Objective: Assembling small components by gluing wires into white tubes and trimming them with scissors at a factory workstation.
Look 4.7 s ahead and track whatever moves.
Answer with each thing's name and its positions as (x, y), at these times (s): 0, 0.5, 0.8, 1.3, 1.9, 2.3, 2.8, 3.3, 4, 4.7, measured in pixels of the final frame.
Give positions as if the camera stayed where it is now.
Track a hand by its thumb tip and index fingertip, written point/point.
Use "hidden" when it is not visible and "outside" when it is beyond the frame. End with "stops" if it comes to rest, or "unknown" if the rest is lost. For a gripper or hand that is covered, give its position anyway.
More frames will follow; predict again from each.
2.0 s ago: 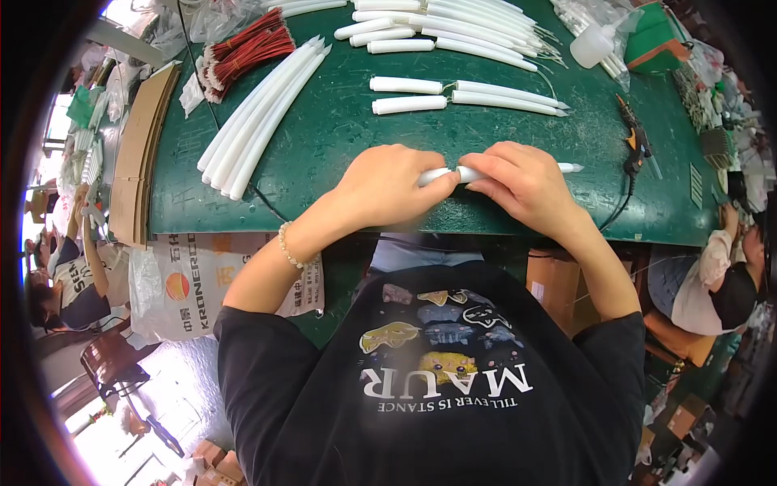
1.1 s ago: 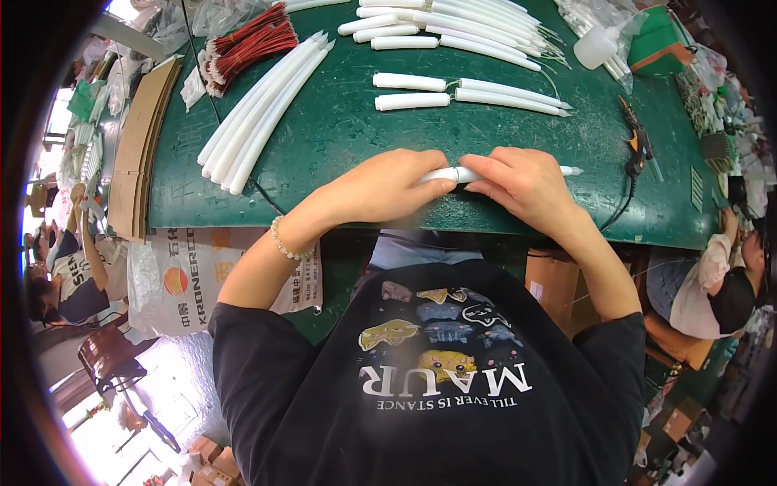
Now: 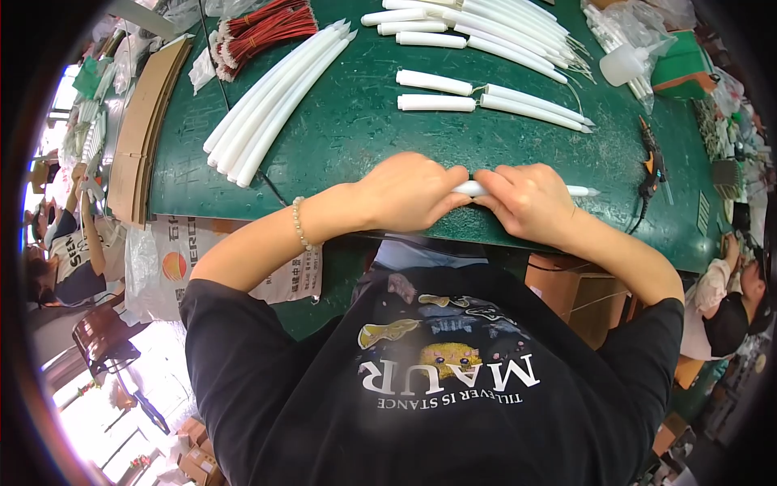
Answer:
white LED taper candle: (476, 188) (471, 186) (452, 165) (263, 83) hidden hidden hidden hidden hidden hidden
white LED taper candle: (493, 103) (493, 103) (493, 103) (493, 103) (493, 108) (488, 130) (485, 147) (483, 157) (478, 162) (446, 165)
left hand: (461, 202)/(447, 189) (438, 200)/(434, 181) (418, 184)/(414, 163) (231, 124)/(230, 110) (437, 120)/(437, 97) (448, 129)/(448, 118) (461, 154)/(445, 154) (463, 163)/(447, 157) (460, 174)/(440, 165) (413, 180)/(416, 160)
right hand: (483, 200)/(485, 181) (484, 198)/(480, 172) (473, 180)/(456, 147) (516, 147)/(517, 108) (499, 117)/(508, 100) (492, 139)/(498, 123) (492, 157)/(491, 138) (488, 169)/(488, 148) (485, 175)/(483, 155) (464, 173)/(461, 150)

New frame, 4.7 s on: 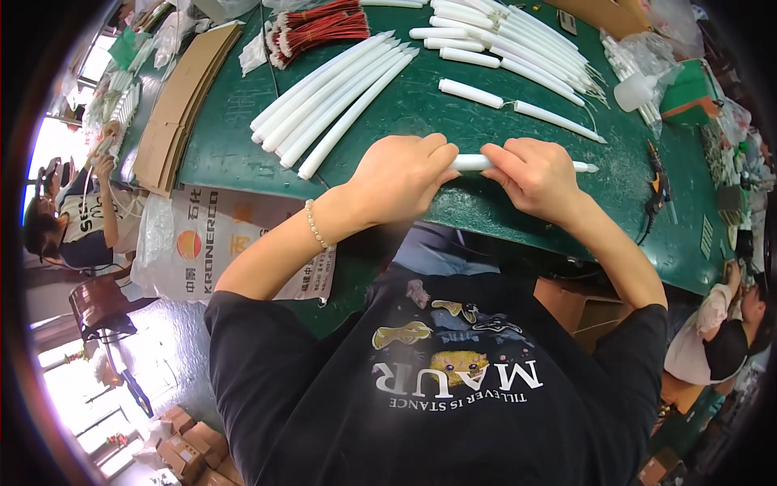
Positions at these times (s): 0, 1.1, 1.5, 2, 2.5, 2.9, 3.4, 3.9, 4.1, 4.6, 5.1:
white LED taper candle: (478, 162) (317, 79) hidden hidden hidden hidden hidden hidden hidden hidden hidden
white LED taper candle: (524, 108) (524, 108) (521, 106) (525, 126) (533, 137) (525, 146) (527, 152) (524, 167) stops
left hand: (447, 174)/(451, 156) (305, 125)/(300, 109) (464, 100)/(467, 79) (495, 132)/(492, 129) (504, 148)/(506, 141) (499, 154)/(504, 140) (507, 159)/(507, 148) (508, 168)/(498, 170) (509, 163)/(499, 173) (510, 151)/(498, 168) (513, 155)/(501, 170)
right hand: (491, 173)/(490, 152) (517, 141)/(512, 108) (529, 115)/(533, 98) (530, 138)/(530, 122) (541, 149)/(541, 131) (534, 157)/(533, 138) (535, 163)/(533, 145) (536, 176)/(531, 160) (536, 178)/(531, 164) (539, 177)/(534, 156) (533, 181)/(528, 160)

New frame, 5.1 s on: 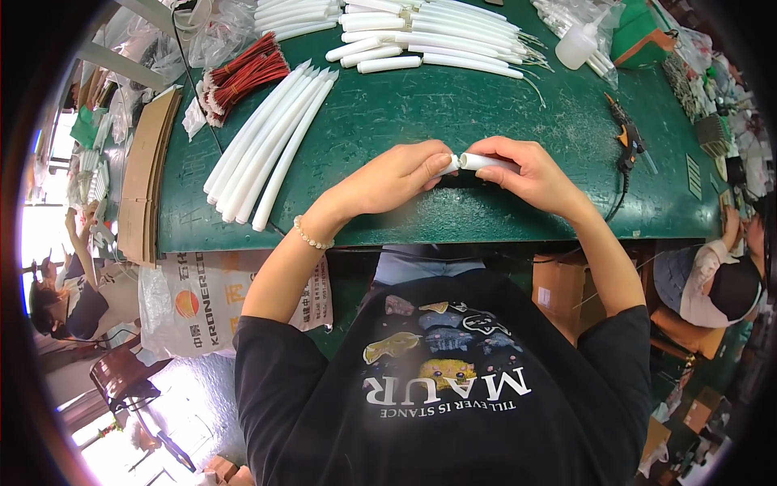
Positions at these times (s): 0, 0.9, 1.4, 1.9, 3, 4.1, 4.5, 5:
white LED taper candle: (470, 162) (467, 173) (463, 173) (458, 169) (250, 126) hidden hidden hidden
bundle of white taper candles: (263, 140) (263, 140) (263, 140) (263, 140) (273, 141) (246, 93) (253, 115) (263, 130)
left hand: (450, 155)/(445, 173) (455, 185)/(444, 175) (453, 187)/(433, 178) (439, 186)/(428, 173) (247, 161)/(240, 149) (241, 20)/(239, 28) (247, 68)/(225, 40) (261, 81)/(240, 62)
right hand: (481, 175)/(472, 154) (478, 180)/(468, 161) (474, 184)/(468, 163) (467, 179)/(459, 157) (350, 129)/(353, 109) (231, 43)/(239, 11) (264, 104)/(257, 64) outside

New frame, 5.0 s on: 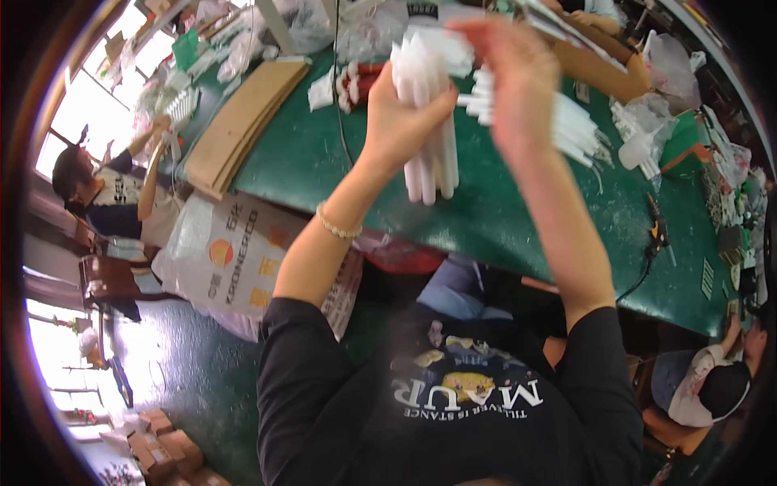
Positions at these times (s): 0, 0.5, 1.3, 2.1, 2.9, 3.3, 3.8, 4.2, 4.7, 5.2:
bundle of white taper candles: (426, 124) (245, 246) (379, 242) (389, 241) hidden hidden hidden hidden hidden hidden
left hand: (452, 91)/(435, 69) (211, 228)/(191, 215) (343, 195)/(342, 198) (360, 176)/(352, 177) (394, 166)/(379, 159) (404, 163)/(388, 153) (421, 164)/(405, 145) (420, 173)/(404, 148) (418, 207)/(403, 179) (408, 236)/(412, 228)
right hand: (499, 26)/(467, 20) (409, 301)/(395, 284) (439, 191)/(440, 188) (443, 202)/(446, 195) (558, 304)/(559, 291) (562, 310)/(565, 295) (556, 316)/(560, 301) (538, 299)/(542, 283) (443, 220)/(443, 205) unknown

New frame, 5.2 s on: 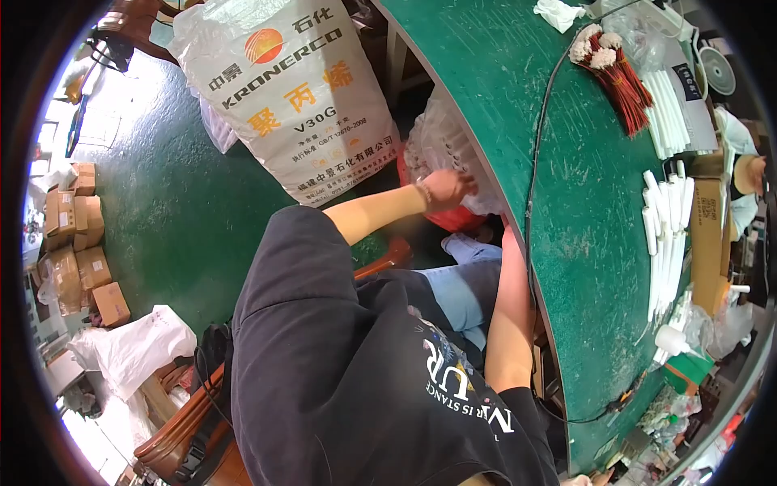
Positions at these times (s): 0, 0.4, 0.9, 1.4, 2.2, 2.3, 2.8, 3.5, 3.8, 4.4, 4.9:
two-piece white candle with wire: hidden hidden hidden hidden (658, 241) (658, 241) (654, 238) (657, 232) (656, 229) (655, 232) (617, 257)
two-piece white candle with wire: hidden hidden hidden hidden hidden hidden hidden (658, 231) (658, 231) (660, 233) (619, 265)
left hand: (466, 192)/(476, 189) (439, 201)/(442, 202) (441, 193)/(452, 184) (435, 227)/(434, 218) (635, 220)/(651, 206) (635, 220)/(647, 206) (649, 198)/(656, 194) (649, 206)/(660, 200) (646, 197)/(656, 192) (652, 202)/(659, 195) (620, 247)/(635, 241)

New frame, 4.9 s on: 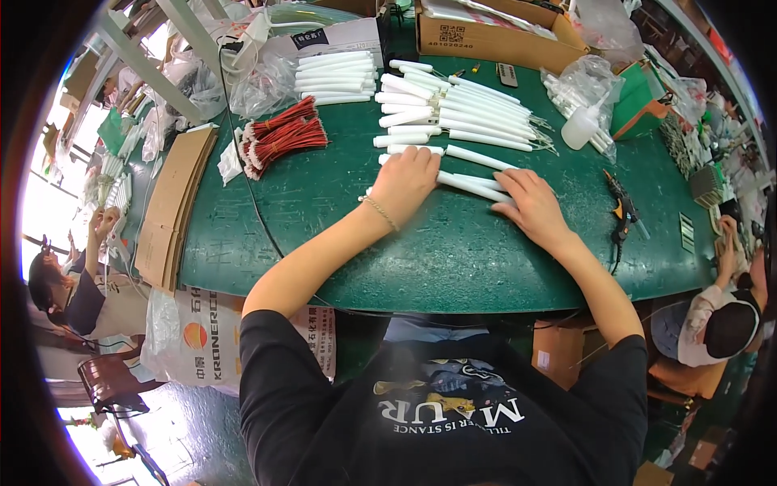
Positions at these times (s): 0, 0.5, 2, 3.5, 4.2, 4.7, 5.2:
two-piece white candle with wire: (449, 181) (451, 217) stops
two-piece white candle with wire: (463, 179) (464, 205) stops
two-piece white candle with wire: (458, 152) (458, 152) (461, 160) (461, 194) stops
handful of two-piece white candles: (454, 126) (459, 129) (460, 147) (461, 167) stops
left hand: (432, 180)/(432, 161) (435, 127)/(428, 122) (421, 138)/(421, 132) (423, 155)/(419, 142) (416, 128)/(415, 121) (417, 127)/(416, 122) (424, 134)/(420, 123)
right hand: (504, 194)/(504, 175) (495, 139)/(499, 131) (479, 148)/(485, 142) (485, 156)/(490, 157) (481, 132)/(486, 118) (485, 147)/(487, 134) (479, 140)/(481, 136)

